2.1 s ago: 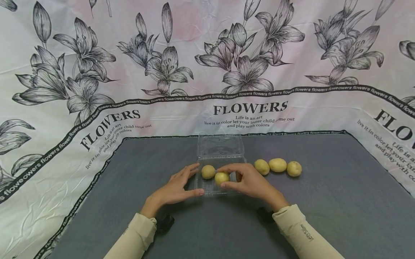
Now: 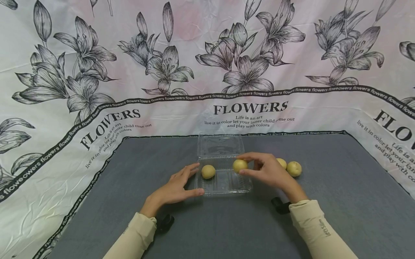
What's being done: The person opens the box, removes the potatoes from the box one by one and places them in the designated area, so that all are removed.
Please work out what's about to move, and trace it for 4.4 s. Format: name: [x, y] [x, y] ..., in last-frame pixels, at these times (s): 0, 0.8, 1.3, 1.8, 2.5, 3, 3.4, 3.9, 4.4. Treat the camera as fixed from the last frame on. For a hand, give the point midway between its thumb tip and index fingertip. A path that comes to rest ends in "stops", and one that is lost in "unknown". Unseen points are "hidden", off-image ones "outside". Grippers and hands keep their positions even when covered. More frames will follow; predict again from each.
small yellow potato: [240, 166] [248, 166] [257, 169] [263, 170] [269, 175] [271, 177] stops
right hand: [241, 166] [249, 165] [257, 169] [262, 169] [268, 173] [270, 176] stops

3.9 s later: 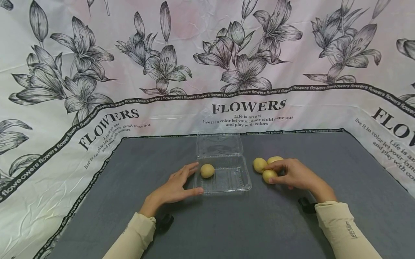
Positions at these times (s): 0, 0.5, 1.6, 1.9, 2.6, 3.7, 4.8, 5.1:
right hand: [269, 176] [269, 175] [271, 172] [272, 171] [271, 167] [264, 163] [255, 164] [249, 165]

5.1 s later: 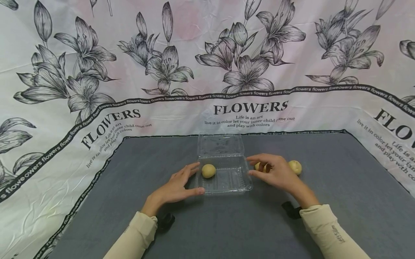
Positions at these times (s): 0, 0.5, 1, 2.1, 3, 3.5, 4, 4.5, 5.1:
right hand: [250, 167] [243, 170] [239, 172] [230, 174] [223, 174] [220, 174] [218, 171] [215, 170] [213, 169]

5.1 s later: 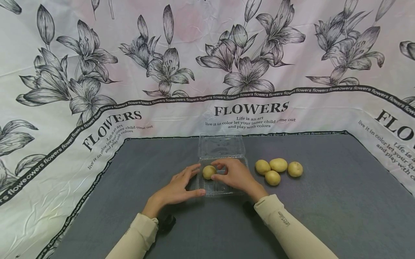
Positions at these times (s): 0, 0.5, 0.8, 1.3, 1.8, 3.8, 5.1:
right hand: [214, 171] [213, 170] [212, 170] [211, 170] [211, 171] [208, 180] [208, 176]

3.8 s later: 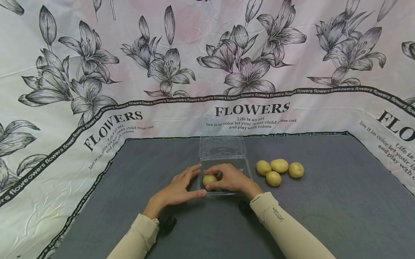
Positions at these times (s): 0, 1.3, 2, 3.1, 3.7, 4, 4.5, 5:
small yellow potato: [210, 181] [210, 178] [213, 176] [218, 174] [224, 172] [226, 171] [234, 171] [246, 169]
right hand: [209, 180] [208, 177] [211, 176] [217, 173] [223, 171] [226, 171] [233, 170] [245, 168]

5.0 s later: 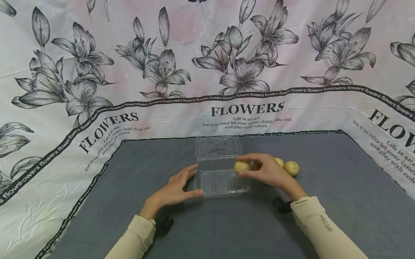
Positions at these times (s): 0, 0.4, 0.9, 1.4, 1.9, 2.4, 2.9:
small yellow potato: [242, 168] [253, 166] [268, 168] [279, 170] [285, 176] [286, 182] hidden
right hand: [241, 167] [252, 165] [266, 165] [277, 167] [283, 174] [283, 181] unknown

